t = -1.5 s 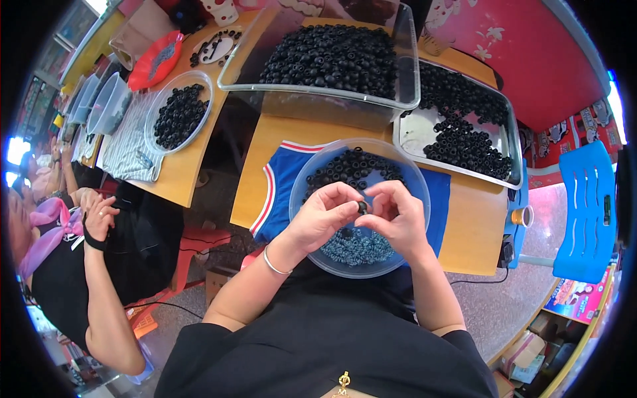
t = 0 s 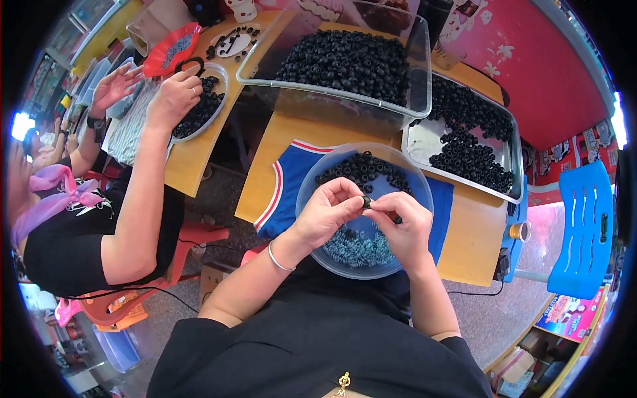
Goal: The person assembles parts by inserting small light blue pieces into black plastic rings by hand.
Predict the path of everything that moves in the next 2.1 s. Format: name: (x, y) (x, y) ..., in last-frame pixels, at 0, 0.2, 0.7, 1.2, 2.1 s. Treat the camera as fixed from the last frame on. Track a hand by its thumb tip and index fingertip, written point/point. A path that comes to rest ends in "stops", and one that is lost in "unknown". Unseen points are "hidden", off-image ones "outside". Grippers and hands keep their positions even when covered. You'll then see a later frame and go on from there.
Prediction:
right hand: (370, 209)/(378, 204) (369, 210)/(379, 205) (366, 218)/(368, 199) (388, 204)/(386, 186) (444, 167)/(438, 167)

